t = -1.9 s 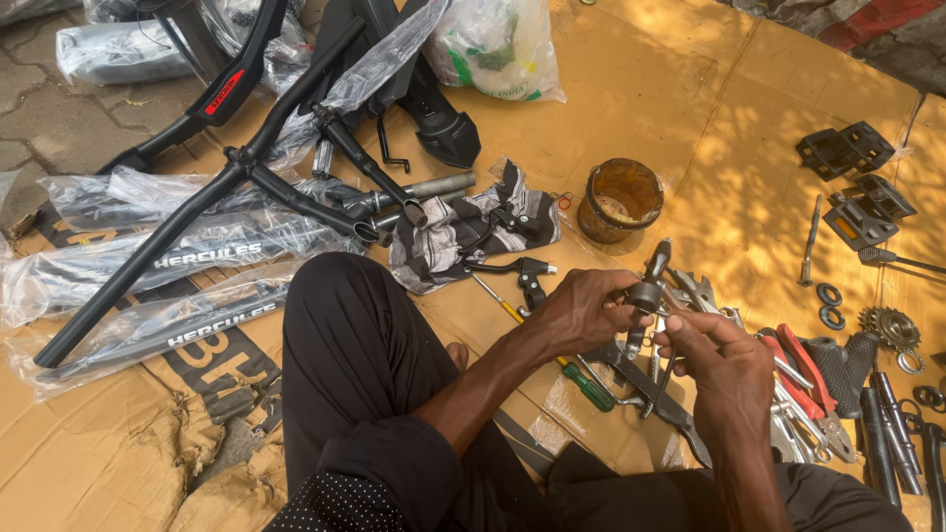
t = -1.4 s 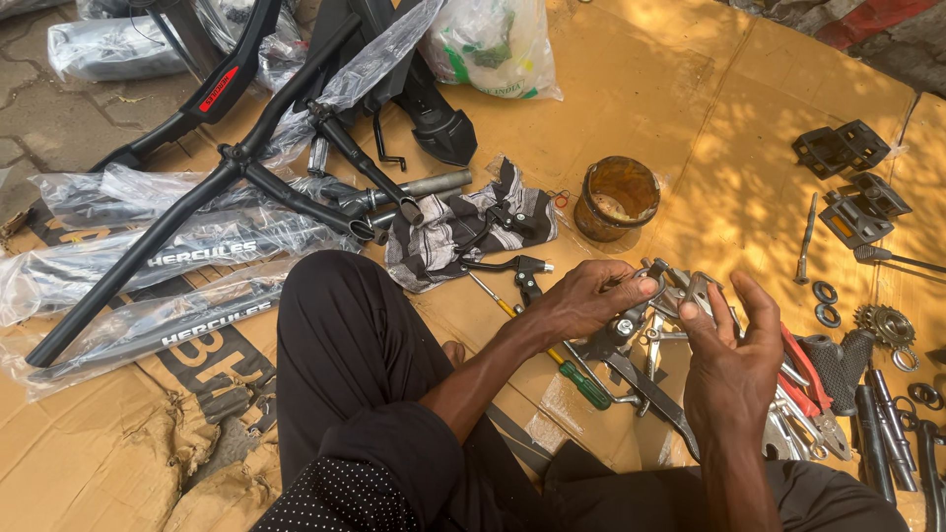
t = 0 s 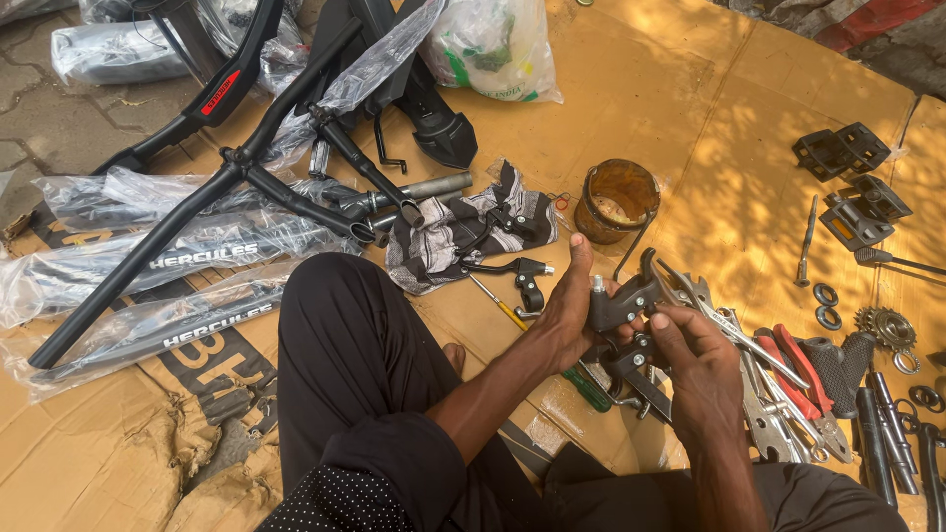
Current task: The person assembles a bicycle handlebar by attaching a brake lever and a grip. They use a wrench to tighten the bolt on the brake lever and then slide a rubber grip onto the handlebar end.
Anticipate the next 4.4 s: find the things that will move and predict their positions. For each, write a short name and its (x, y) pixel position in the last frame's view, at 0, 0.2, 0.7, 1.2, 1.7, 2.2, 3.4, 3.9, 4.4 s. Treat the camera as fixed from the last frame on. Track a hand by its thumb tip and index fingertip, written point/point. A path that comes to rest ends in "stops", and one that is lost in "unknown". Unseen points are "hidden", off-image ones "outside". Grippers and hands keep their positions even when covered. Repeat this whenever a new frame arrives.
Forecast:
black brake lever: (621, 303) (645, 304) (612, 308) (618, 278) (595, 261) (625, 293) (540, 267) stops
dark hex key wrench: (633, 248) (646, 228) (635, 233) hidden hidden hidden hidden hidden hidden
left hand: (570, 234)/(620, 294) (625, 259)/(591, 286) (618, 251)/(610, 288) (642, 294)/(616, 263) (616, 298)/(595, 244) (655, 340)/(619, 255) (481, 295)/(483, 277) (422, 223)/(416, 183) (118, 319)/(96, 314)
right hand: (660, 319)/(648, 312) (659, 323)/(666, 314) (604, 339)/(625, 328) (592, 329)/(629, 288) (576, 334)/(598, 265) (603, 291)/(598, 274) (653, 373)/(659, 364) (655, 364)/(653, 356) (660, 360)/(659, 356)

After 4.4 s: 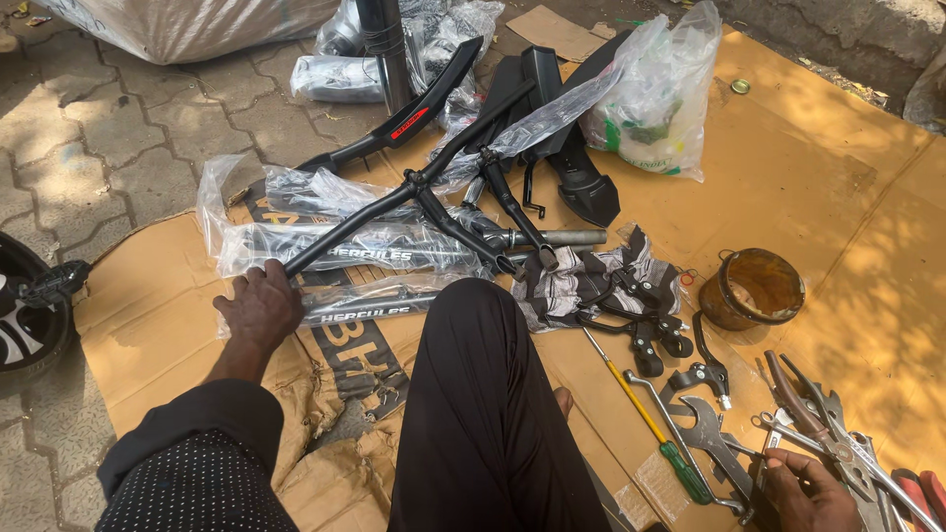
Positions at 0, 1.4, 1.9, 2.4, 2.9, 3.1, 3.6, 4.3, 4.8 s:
black bicycle handlebar with stem: (417, 183) (577, 160) (647, 178) (696, 253) (645, 222) (638, 235) (648, 222) (643, 228) (661, 207)
black brake lever: (641, 338) (641, 338) (641, 338) (641, 338) (641, 338) (641, 338) (641, 338) (634, 355) (687, 391)
black brake lever: (705, 375) (705, 375) (705, 375) (705, 375) (705, 375) (705, 375) (683, 335) (721, 380) (721, 380)
left hand: (287, 287)/(273, 279) (792, 35)/(751, 54) outside outside outside/(932, 240) (888, 309)/(808, 281) (860, 280)/(820, 275) (848, 258)/(814, 257) (862, 216)/(830, 224)
right hand: (775, 463)/(773, 458) (751, 462)/(752, 456) (748, 460)/(746, 451) (745, 461)/(742, 453) (740, 465)/(736, 460) (736, 445)/(737, 436) (671, 361)/(682, 333) (636, 378)/(648, 368) (709, 400)/(701, 378)

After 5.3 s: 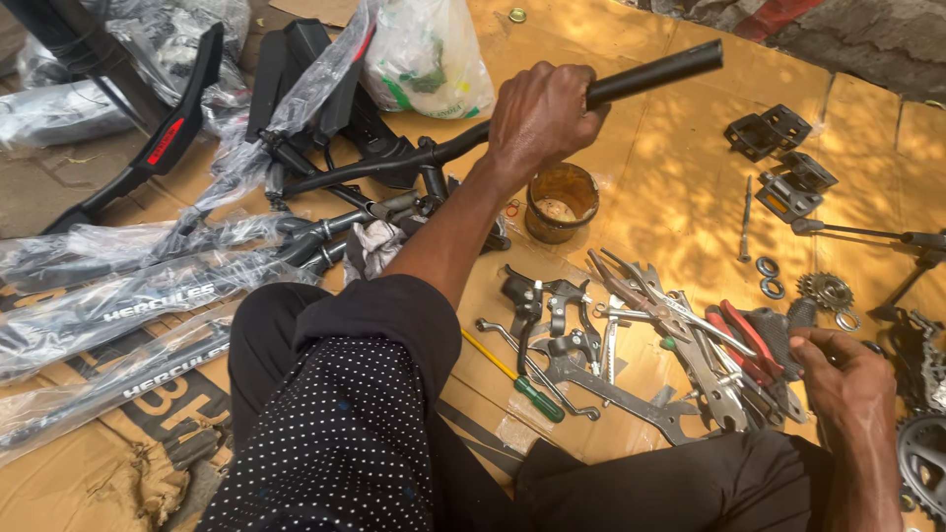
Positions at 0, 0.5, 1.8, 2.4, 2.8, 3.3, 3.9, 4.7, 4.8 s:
black brake lever: (523, 297) (523, 297) (523, 297) (523, 297) (523, 319) (569, 291) (586, 279) (647, 261) (694, 227)
black brake lever: (563, 296) (563, 296) (569, 297) (536, 365) (488, 383) stops
left hand: (595, 104)/(580, 106) (597, 97)/(581, 97) (607, 124)/(582, 128) (601, 130)/(586, 133) (604, 134)/(582, 139) (607, 137)/(587, 141) (599, 134)/(584, 138) stops
right hand: (794, 346)/(798, 339) (818, 362)/(825, 348) (561, 309)/(579, 282) (566, 346)/(554, 323) (530, 371)/(528, 355) (588, 294)/(600, 277) (592, 285)/(598, 267) (683, 282)/(672, 247) (744, 210)/(711, 187)

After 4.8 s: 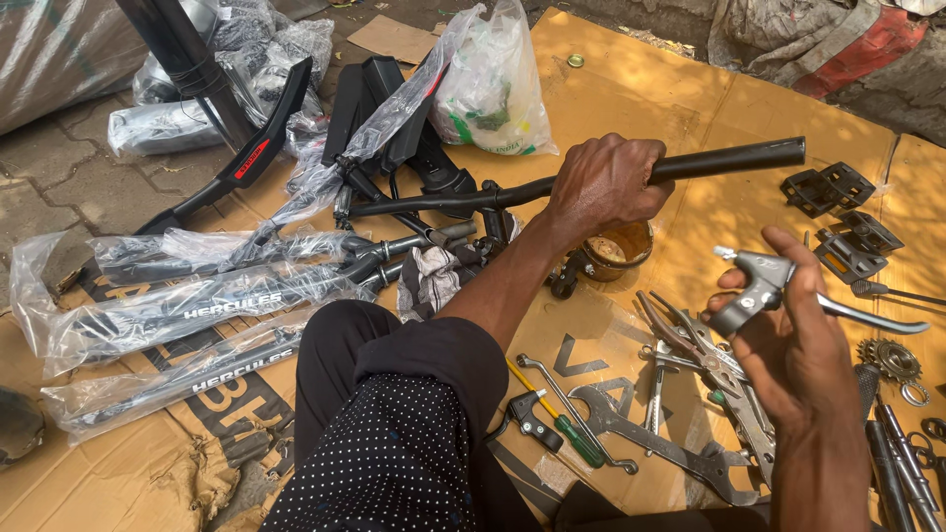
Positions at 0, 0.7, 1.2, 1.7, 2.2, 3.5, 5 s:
black brake lever: (758, 281) (817, 104) (785, 123) (759, 97) (665, 109) (642, 111) (668, 107)
black rubber grip: (865, 384) hidden hidden hidden hidden (839, 295) (610, 366)
left hand: (655, 181)/(638, 182) (665, 189)/(644, 188) (660, 186)/(647, 184) (670, 182)/(645, 176) (663, 173)/(650, 165) (649, 173)/(624, 168) (650, 177)/(646, 155)
right hand: (807, 265)/(770, 238) (838, 47)/(787, 96) (804, 62)/(763, 102) (791, 128)/(754, 116) (662, 133)/(654, 136) (860, 321)/(868, 311) (665, 249)/(653, 226)

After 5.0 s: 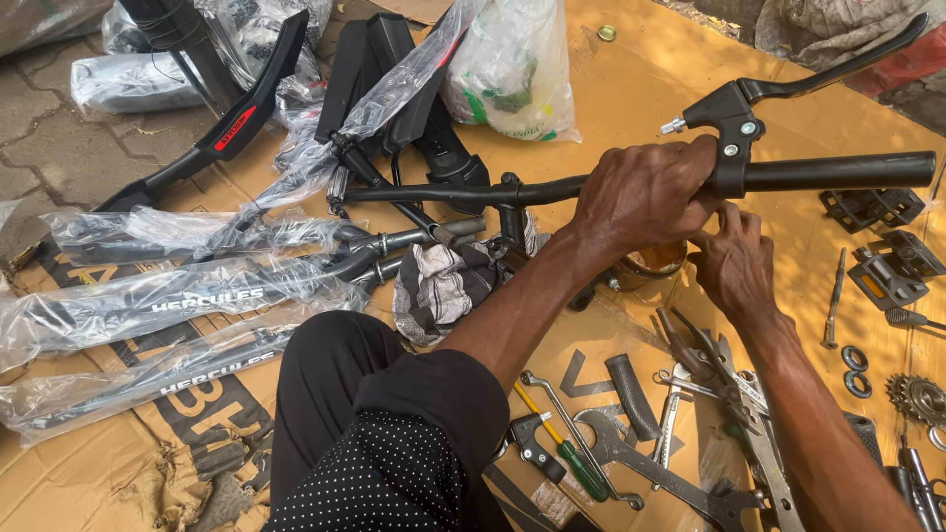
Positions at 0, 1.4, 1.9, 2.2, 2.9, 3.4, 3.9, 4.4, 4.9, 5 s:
black brake lever: (729, 115) (713, 113) (710, 108) (712, 114) (705, 114) (702, 107) (709, 107) (698, 102) stops
black rubber grip: (633, 396) (628, 378) (700, 230) (714, 208) (694, 214) (692, 216) (695, 213) (623, 374) (583, 340) (583, 340)
left hand: (694, 192)/(692, 167) (701, 186)/(674, 185) (720, 231)/(674, 195) (675, 223)/(685, 192) (668, 228)/(684, 199) (664, 218)/(680, 197) (666, 218)/(681, 189) (692, 203)/(673, 179) (698, 185)/(662, 180) (695, 185)/(661, 181)
right hand: (689, 262)/(678, 236) (614, 370)/(650, 320) (712, 228)/(820, 213) (703, 233)/(817, 201) (657, 286)/(695, 227) (742, 265)/(698, 230) (684, 252)/(798, 203) (667, 343)/(730, 309) (866, 424)/(931, 407) (858, 420)/(914, 405)

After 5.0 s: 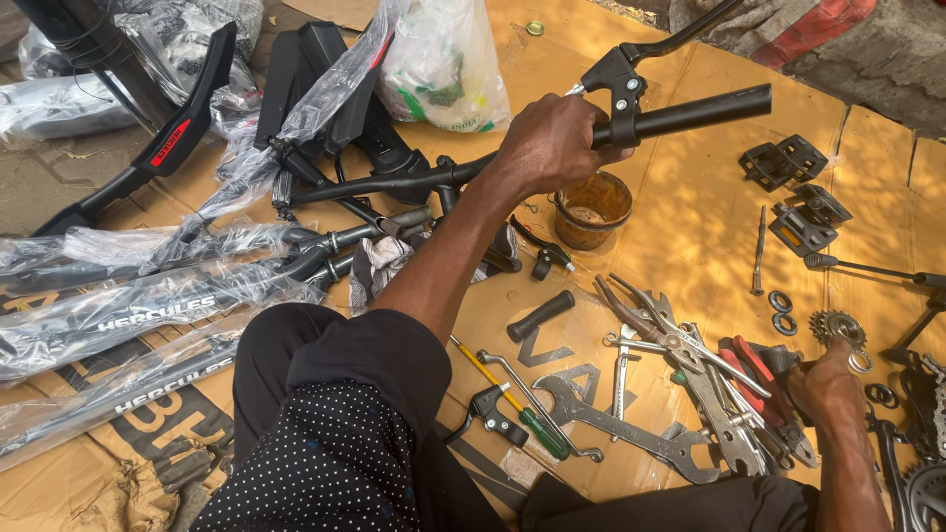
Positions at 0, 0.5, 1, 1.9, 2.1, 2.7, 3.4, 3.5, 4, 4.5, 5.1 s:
black rubber grip: (788, 372) (643, 266) (620, 169) (627, 177) (626, 178) (625, 171) (618, 188) stops
left hand: (624, 159)/(594, 158) (628, 180)/(600, 168) (597, 188)/(604, 164) (607, 194)/(597, 171) (606, 196)/(598, 169) (609, 191)/(597, 168) (603, 218)/(617, 171) (602, 212)/(609, 183) (596, 193)/(604, 177) stops
right hand: (794, 366)/(839, 346) (658, 277)/(744, 236) (637, 219)/(717, 167) (653, 251)/(678, 194) (626, 260)/(658, 194) (632, 251)/(665, 194) (631, 196)/(644, 194) (629, 192)/(646, 189) (624, 233)/(655, 173) (632, 231)/(642, 191) (651, 218)/(746, 159)

